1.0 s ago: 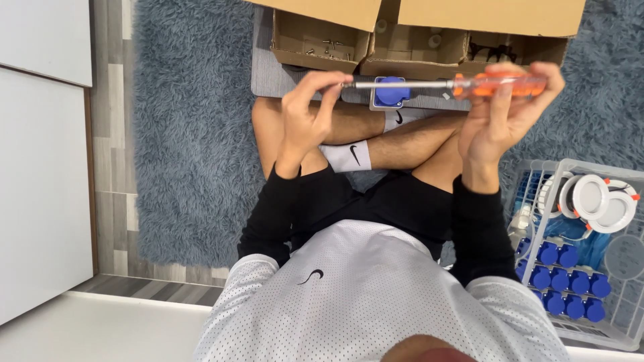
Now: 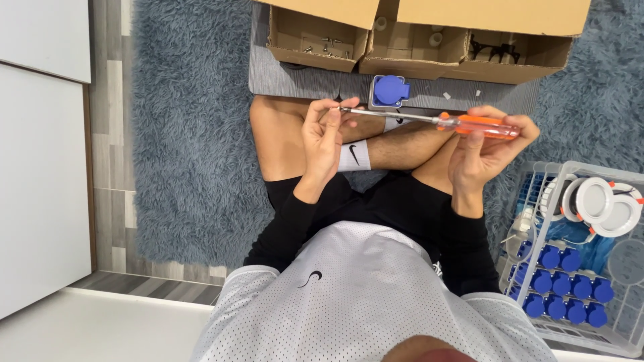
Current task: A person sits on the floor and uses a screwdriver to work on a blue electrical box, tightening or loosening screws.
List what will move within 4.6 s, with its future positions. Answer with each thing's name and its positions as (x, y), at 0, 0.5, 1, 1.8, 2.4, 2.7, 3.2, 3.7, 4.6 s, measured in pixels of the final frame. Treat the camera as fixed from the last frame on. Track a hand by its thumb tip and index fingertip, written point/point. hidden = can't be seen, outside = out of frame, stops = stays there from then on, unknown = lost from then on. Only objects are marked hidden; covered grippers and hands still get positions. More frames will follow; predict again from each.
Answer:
orange-handled screwdriver: (443, 121) (459, 125) (410, 138) (315, 103) (334, 84) (340, 71) (360, 66) (362, 63) (371, 75)
small metal screw: (342, 109) (354, 130) (356, 128) (360, 124) (367, 106) (372, 96) (376, 101) (374, 105) (373, 106)
left hand: (337, 114)/(337, 105) (353, 134)/(350, 128) (402, 159)/(407, 128) (326, 109)/(278, 76) (337, 80)/(291, 56) (353, 73)/(315, 44) (380, 73)/(363, 42) (381, 76)/(374, 30) (395, 98)/(387, 46)
right hand: (475, 127)/(508, 123) (495, 127)/(539, 107) (392, 145)/(430, 109) (379, 114)/(400, 86) (377, 110)/(398, 83) (376, 108)/(397, 79) (378, 111)/(397, 82) stops

